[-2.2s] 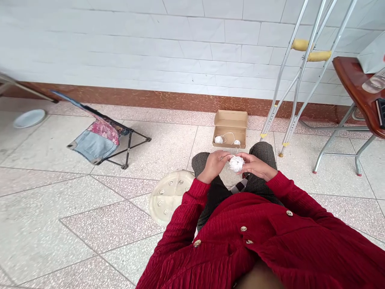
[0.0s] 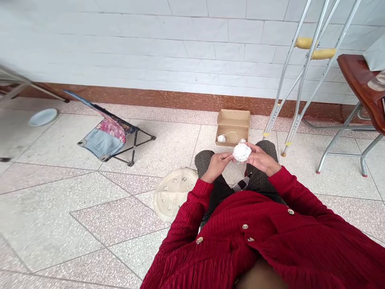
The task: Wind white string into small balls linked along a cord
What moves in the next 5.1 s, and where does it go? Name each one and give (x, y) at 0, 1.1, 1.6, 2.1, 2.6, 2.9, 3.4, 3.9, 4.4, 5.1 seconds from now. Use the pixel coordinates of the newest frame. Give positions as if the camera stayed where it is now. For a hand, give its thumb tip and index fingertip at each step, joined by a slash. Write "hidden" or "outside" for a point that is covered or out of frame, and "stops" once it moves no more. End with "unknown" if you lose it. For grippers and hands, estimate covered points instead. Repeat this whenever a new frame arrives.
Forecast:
large white string ball: (242, 152) (243, 140) (236, 166) (246, 142) (243, 159) (247, 140) (243, 157) (245, 147) (240, 151) (238, 165)
left hand: (236, 157)/(236, 162) (239, 163)/(236, 172) (232, 156)/(231, 163) (238, 164)/(236, 173) (236, 158)/(235, 167) (241, 165)/(237, 173) (235, 154)/(235, 161) (237, 158)/(235, 165) (235, 152)/(235, 160) (235, 154)/(235, 160)
right hand: (244, 157)/(240, 146) (244, 146)/(243, 135) (239, 174)/(234, 162) (242, 149)/(246, 140) (246, 164)/(240, 152) (245, 147)/(249, 139) (247, 162)/(241, 149) (243, 152)/(244, 143) (243, 155)/(241, 146) (241, 169)/(236, 160)

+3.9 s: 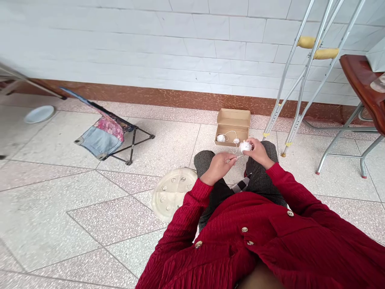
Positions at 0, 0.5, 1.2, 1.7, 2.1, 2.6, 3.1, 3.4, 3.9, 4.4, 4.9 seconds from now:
large white string ball: (245, 147) (240, 152) (239, 165) (245, 139) (239, 158) (242, 151) (239, 140) (237, 155) (245, 133) (239, 157) (243, 139)
left hand: (237, 159)/(236, 166) (235, 153)/(235, 160) (236, 154)/(236, 160) (240, 162)/(237, 172) (235, 158)/(235, 162) (233, 147)/(235, 153) (234, 151)/(232, 160) (233, 146)/(232, 153) (241, 156)/(239, 165) (232, 147)/(232, 154) (239, 159)/(237, 168)
right hand: (243, 152)/(244, 143) (244, 156)/(242, 146) (242, 170)/(236, 160) (246, 144)/(247, 133) (240, 164)/(237, 154) (246, 154)/(239, 141) (239, 146)/(238, 135) (240, 161)/(234, 151) (243, 138)/(246, 129) (243, 164)/(237, 152) (242, 142)/(244, 135)

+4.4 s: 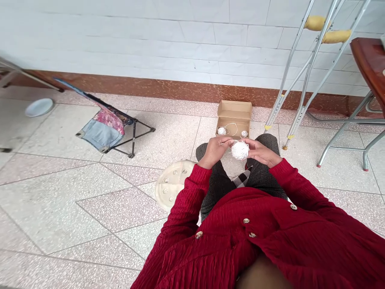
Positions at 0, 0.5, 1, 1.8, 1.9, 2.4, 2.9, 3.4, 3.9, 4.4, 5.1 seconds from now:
large white string ball: (240, 150) (244, 131) (241, 155) (241, 158) (243, 158) (245, 136) (248, 134) (247, 138) (240, 159) (249, 129) (245, 144)
left hand: (233, 140)/(233, 147) (240, 152)/(238, 161) (234, 144)/(233, 152) (237, 149)/(234, 157) (237, 149)/(235, 156) (239, 146)/(241, 145) (238, 153)/(240, 156) (239, 151)/(238, 158) (237, 151)/(237, 157) (242, 154)/(239, 162) (239, 146)/(239, 154)
right hand: (244, 157)/(238, 145) (243, 135)/(245, 128) (244, 159)/(238, 150) (244, 161)/(239, 155) (248, 161)/(239, 154) (250, 139)/(245, 130) (245, 139)/(248, 130) (250, 142)/(248, 132) (244, 161)/(239, 154) (248, 134)/(252, 127) (251, 149)/(243, 133)

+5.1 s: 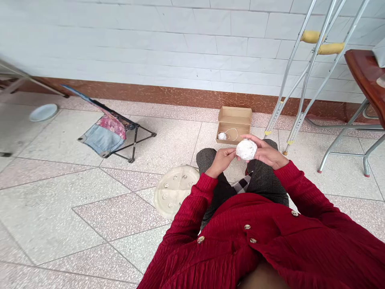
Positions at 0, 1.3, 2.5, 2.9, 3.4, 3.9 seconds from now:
large white string ball: (246, 149) (250, 142) (239, 162) (244, 156) (255, 136) (246, 147)
left hand: (240, 151)/(240, 159) (244, 161)/(241, 169) (240, 151)/(239, 156) (238, 149)/(240, 153) (244, 160)/(242, 166) (239, 147)/(238, 154)
right hand: (252, 154)/(244, 138) (247, 148)/(251, 139) (243, 165)/(237, 156) (249, 158)/(242, 149) (251, 142)/(253, 133) (251, 152)/(246, 140)

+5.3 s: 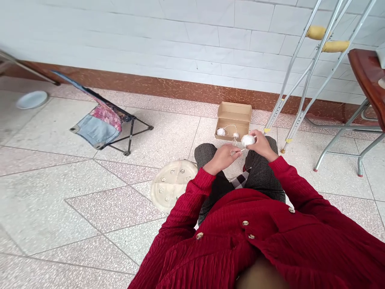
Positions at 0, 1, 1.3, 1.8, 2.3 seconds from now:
large white string ball: (248, 140) (240, 156) (245, 149) (246, 146) (251, 131)
left hand: (242, 152)/(241, 157) (239, 148)/(235, 155) (237, 145)/(237, 152) (240, 151)/(238, 156) (242, 153)/(239, 161)
right hand: (248, 146)/(249, 136) (243, 160)/(238, 150) (250, 155)/(243, 142) (243, 151)/(244, 142) (252, 136)/(250, 128)

